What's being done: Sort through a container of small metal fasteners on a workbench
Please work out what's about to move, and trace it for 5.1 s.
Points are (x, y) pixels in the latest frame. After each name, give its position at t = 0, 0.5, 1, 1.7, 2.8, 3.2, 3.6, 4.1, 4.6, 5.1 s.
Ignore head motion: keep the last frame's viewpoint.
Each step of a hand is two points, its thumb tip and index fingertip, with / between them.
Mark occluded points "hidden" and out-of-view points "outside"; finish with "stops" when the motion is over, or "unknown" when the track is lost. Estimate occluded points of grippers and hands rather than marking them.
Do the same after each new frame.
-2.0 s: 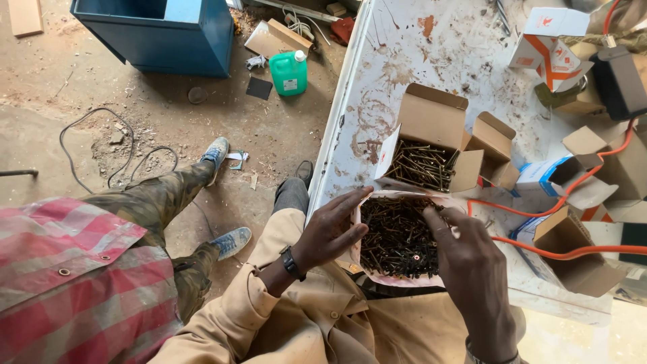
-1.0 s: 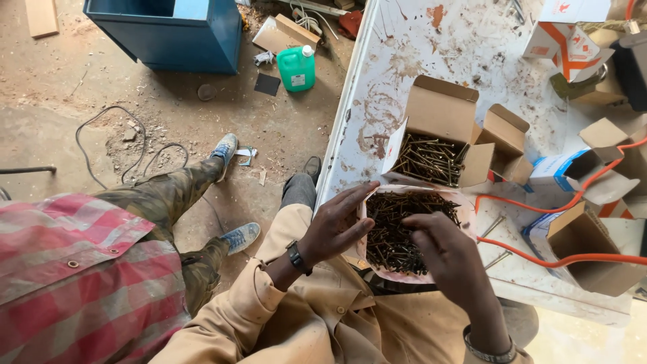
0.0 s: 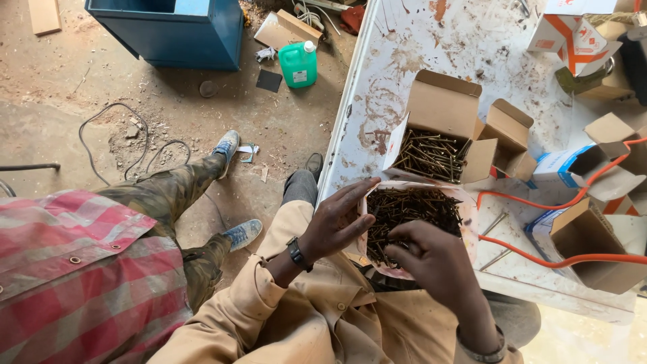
bunch of brass screws: hidden hidden (443, 232) hidden (442, 217) (452, 220) (442, 217) (451, 217) stops
left hand: (372, 218)/(376, 180) (372, 218)/(376, 181) (371, 216)/(376, 182) (370, 215)/(375, 179) (371, 215)/(376, 181) (370, 214)/(376, 180) (429, 220)/(427, 211) (446, 221)/(441, 219) (444, 228)/(441, 226) (445, 228)/(441, 226)
right hand: (386, 251)/(390, 237) (389, 260)/(390, 256) (443, 244)/(436, 227) (378, 236)/(381, 233) (463, 205)/(434, 193) (471, 209)/(447, 196) (455, 218)/(440, 179) (466, 214)/(443, 178) (483, 211)/(447, 177) (483, 212)/(448, 178)

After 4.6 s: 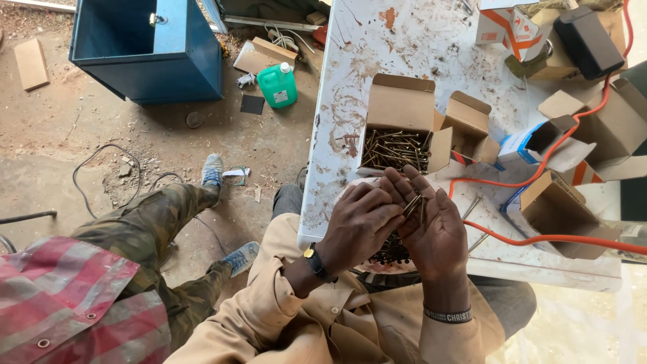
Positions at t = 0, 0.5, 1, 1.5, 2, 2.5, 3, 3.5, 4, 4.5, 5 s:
bunch of brass screws: (414, 206) (414, 206) (403, 209) (393, 212) (383, 215) (389, 212) (396, 210) (402, 207) (405, 210) (407, 214) (409, 217)
left hand: (406, 214)/(403, 212) (407, 214)/(403, 212) (337, 195)/(341, 172) (330, 198)/(341, 182) (329, 197)/(340, 184) (330, 196)/(341, 184) (326, 195)/(340, 183) stops
right hand: (441, 193)/(406, 167) (441, 195)/(407, 168) (424, 200)/(411, 175) (359, 230)/(359, 220) (388, 217)/(388, 218) (418, 214)/(407, 221) (365, 228)/(370, 221) (409, 204)/(391, 196) (393, 206)/(387, 193) (347, 224)/(356, 221) (385, 212)/(389, 211)

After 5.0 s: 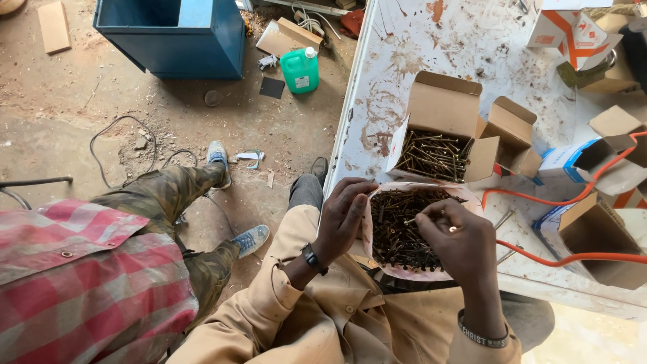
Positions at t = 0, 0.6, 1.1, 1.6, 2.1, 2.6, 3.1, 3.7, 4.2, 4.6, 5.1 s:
bunch of brass screws: (445, 225) (461, 230) (450, 231) (440, 232) (437, 231) (434, 230) (431, 228) (440, 230) (447, 231) hidden hidden
right hand: (419, 218)/(423, 217) (473, 218)/(461, 211) (387, 237)/(393, 235) (448, 212)/(435, 206) (385, 234)/(391, 220) (379, 233)/(376, 233) (406, 225)/(406, 221) (392, 231)/(395, 227) (452, 220)/(448, 222) (404, 228)/(407, 221) (382, 227)/(396, 226)

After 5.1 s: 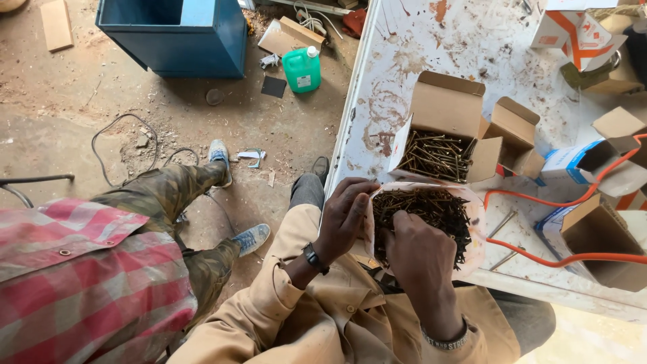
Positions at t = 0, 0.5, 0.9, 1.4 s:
right hand: (385, 228)/(399, 227) (385, 235)/(400, 234) (427, 227)/(422, 224) (416, 220)/(414, 218)

